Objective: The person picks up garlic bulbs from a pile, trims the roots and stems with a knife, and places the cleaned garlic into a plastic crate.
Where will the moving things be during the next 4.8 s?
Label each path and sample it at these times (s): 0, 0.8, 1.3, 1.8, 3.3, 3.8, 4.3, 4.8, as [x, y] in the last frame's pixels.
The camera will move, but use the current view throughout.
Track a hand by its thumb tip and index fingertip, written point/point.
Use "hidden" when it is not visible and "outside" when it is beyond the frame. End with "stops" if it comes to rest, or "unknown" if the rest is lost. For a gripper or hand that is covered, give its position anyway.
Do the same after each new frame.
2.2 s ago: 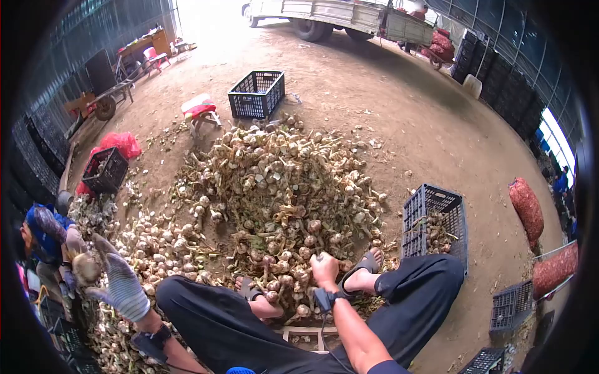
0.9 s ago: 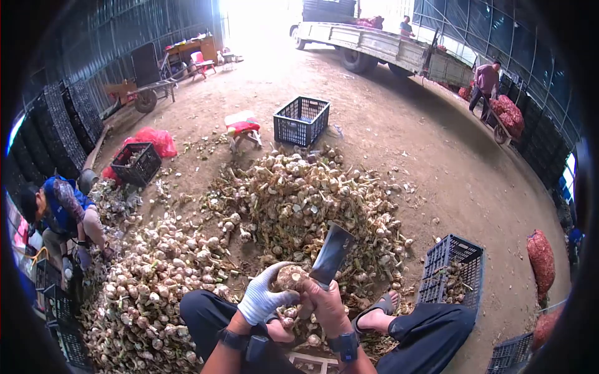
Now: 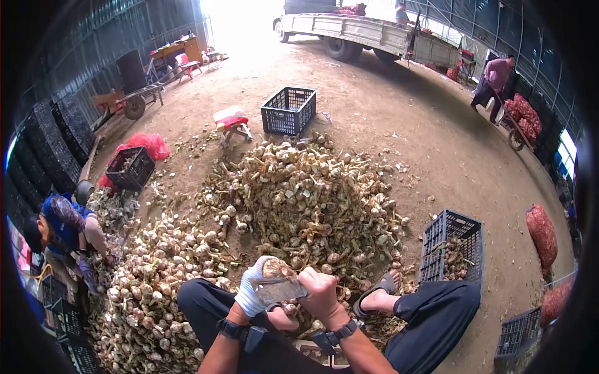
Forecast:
broad-bladed knife: [284, 290] [309, 256] [296, 274] [341, 287] [316, 274] [280, 288] [291, 283] [304, 285]
garlic bulb: [275, 270] [267, 262] [252, 264] [132, 251] hidden hidden hidden hidden
garlic bulb: hidden hidden hidden hidden [285, 264] [277, 266] [278, 270] [291, 278]
left hand: [290, 288]/[277, 262] [266, 276]/[272, 247] [266, 266]/[257, 251] [120, 268]/[145, 230] [294, 274]/[284, 253] [287, 281]/[279, 261] [295, 286]/[288, 272] [303, 286]/[293, 272]
right hand: [299, 286]/[302, 281] [291, 276]/[289, 284] [292, 276]/[300, 282] [336, 283]/[339, 288] [301, 272]/[313, 270] [294, 288]/[302, 282] [298, 283]/[301, 277] [307, 281]/[315, 281]

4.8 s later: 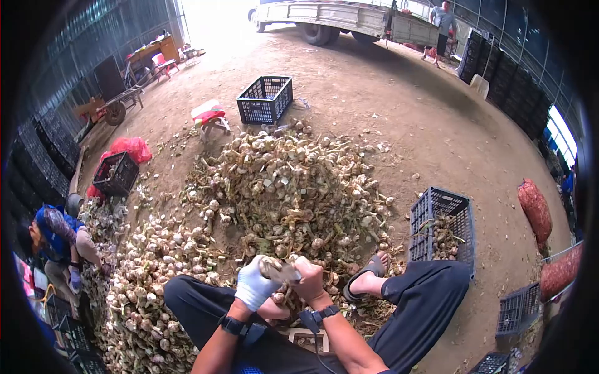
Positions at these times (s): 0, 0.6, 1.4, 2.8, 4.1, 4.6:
broad-bladed knife: [285, 273] [299, 236] [309, 275] [288, 229] [300, 248] [293, 241]
garlic bulb: [270, 267] [245, 254] [160, 257] hidden hidden hidden
garlic bulb: hidden hidden hidden [262, 256] [261, 269] [250, 258]
left hand: [282, 275]/[271, 261] [259, 257]/[250, 239] [147, 266]/[153, 242] [273, 273]/[257, 243] [272, 275]/[266, 258] [266, 268]/[254, 242]
right hand: [287, 269]/[295, 269] [280, 255]/[278, 260] [303, 272]/[307, 277] [272, 251]/[271, 259] [301, 257]/[306, 260] [275, 263]/[270, 262]

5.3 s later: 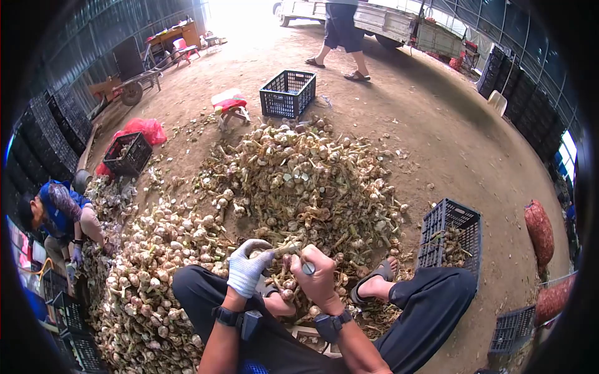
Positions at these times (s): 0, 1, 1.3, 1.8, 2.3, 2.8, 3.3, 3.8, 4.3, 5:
broad-bladed knife: [304, 262] [278, 250] [286, 261] [314, 234] [306, 260] [269, 271] [316, 259] [294, 242] [319, 225] [321, 271]
garlic bulb: hidden hidden hidden [289, 248] [262, 246] [264, 252] [263, 266] [259, 254] [259, 260] [158, 248]
left hand: [271, 253]/[270, 247] [185, 243]/[201, 227] [192, 242]/[206, 230] [244, 253]/[243, 242] [274, 258]/[267, 237] [280, 269]/[264, 241] [276, 273]/[267, 253] [269, 261]/[262, 238] [269, 259]/[267, 247] [149, 259]/[156, 234]
right hand: [295, 262]/[303, 262] [291, 260]/[294, 256] [289, 273]/[299, 269] [297, 258]/[299, 256] [288, 259]/[296, 258] [288, 270]/[292, 265] [305, 256]/[308, 259] [278, 261]/[272, 261] [296, 245]/[295, 250] [314, 270]/[317, 275]

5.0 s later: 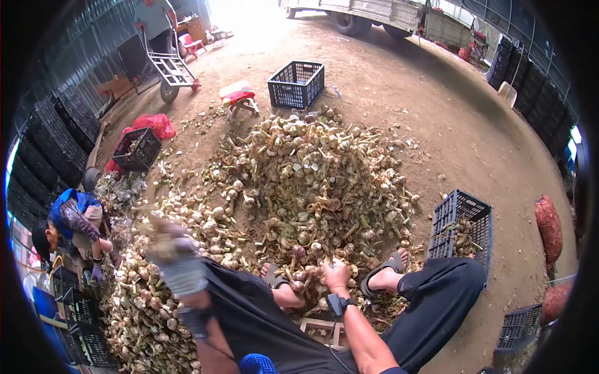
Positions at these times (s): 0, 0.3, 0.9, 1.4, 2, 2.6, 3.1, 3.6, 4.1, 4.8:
broad-bladed knife: [330, 262] [318, 251] [291, 241] [279, 243] [275, 262] [295, 250] [316, 231] [319, 232] [306, 266] [317, 254]
garlic bulb: hidden hidden hidden [266, 237] [274, 243] [275, 252] [275, 243] [271, 247] [256, 249] hidden
left hand: [156, 251]/[162, 226] [113, 260]/[121, 228] [183, 235]/[198, 221] [271, 248]/[265, 231] [288, 262]/[278, 237] [291, 261]/[280, 242] [287, 247]/[281, 228] [282, 247]/[279, 240] [263, 245]/[264, 240] [172, 227]/[189, 207]
right hand: [323, 262]/[327, 266] [311, 253]/[318, 254] [298, 253]/[302, 250] [270, 248]/[280, 240] [293, 265]/[297, 257] [299, 255]/[307, 254] [299, 249]/[294, 252] [305, 249]/[310, 249] [299, 265]/[304, 266] [325, 267]/[329, 265]

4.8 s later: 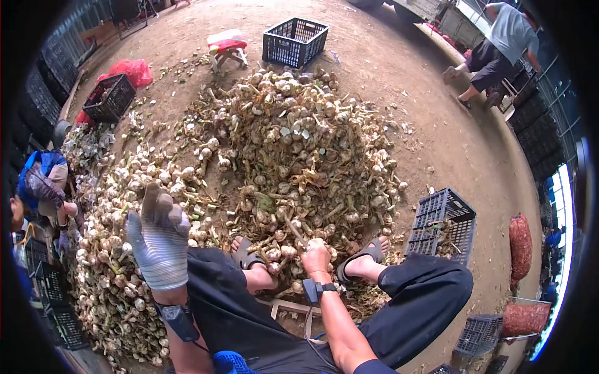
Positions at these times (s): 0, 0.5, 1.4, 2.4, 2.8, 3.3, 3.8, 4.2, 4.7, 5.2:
broad-bladed knife: [297, 234] [321, 221] [274, 258] [335, 216] [316, 223] [307, 230] [291, 249] [320, 250] [275, 240] [282, 226]
garlic bulb: hidden [302, 242] [271, 234] [276, 242] [271, 238] [252, 239] [252, 240] hidden hidden hidden
left hand: [128, 214]/[151, 182] [219, 228]/[219, 204] [285, 261]/[274, 221] [294, 259]/[285, 232] [282, 258]/[269, 210] [270, 239]/[267, 229] [268, 239]/[267, 235] [93, 235]/[104, 192] [144, 211]/[172, 184] [219, 230]/[218, 200]
right hand: [304, 249]/[308, 247] [306, 239]/[305, 238] [293, 259]/[306, 254] [323, 229]/[324, 236] [290, 244]/[282, 240] [294, 241]/[297, 244] [283, 251]/[289, 251] [313, 250]/[317, 254] [291, 254]/[291, 251] [286, 240]/[290, 229]

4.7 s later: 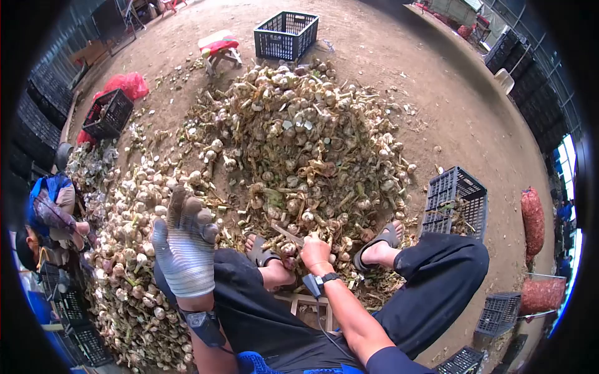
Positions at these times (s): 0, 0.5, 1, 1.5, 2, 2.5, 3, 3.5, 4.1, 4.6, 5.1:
broad-bladed knife: [288, 235] [294, 220] [302, 242] [283, 259] [284, 252] [344, 201] [351, 200] [304, 234] [303, 247] [282, 234] [296, 210]
garlic bulb: hidden [302, 232] [278, 226] [285, 230] [281, 229] [288, 229] [271, 234] [262, 236] hidden hidden hidden
left hand: [152, 220]/[177, 189] [229, 231]/[225, 201] [278, 238]/[284, 218] [299, 253]/[290, 219] [297, 255]/[285, 221] [311, 248]/[289, 210] [286, 239]/[288, 216] [282, 239]/[280, 230] [78, 261]/[84, 229] [140, 230]/[160, 207] [225, 233]/[219, 207]
right hand: [305, 247]/[306, 244] [299, 233]/[302, 222] [297, 253]/[310, 244] [308, 253]/[313, 248] [300, 248]/[306, 242] [325, 221]/[326, 226] [318, 223]/[318, 231] [300, 243]/[306, 238] [299, 247]/[305, 249] [284, 250]/[295, 249] [281, 230]/[286, 228]

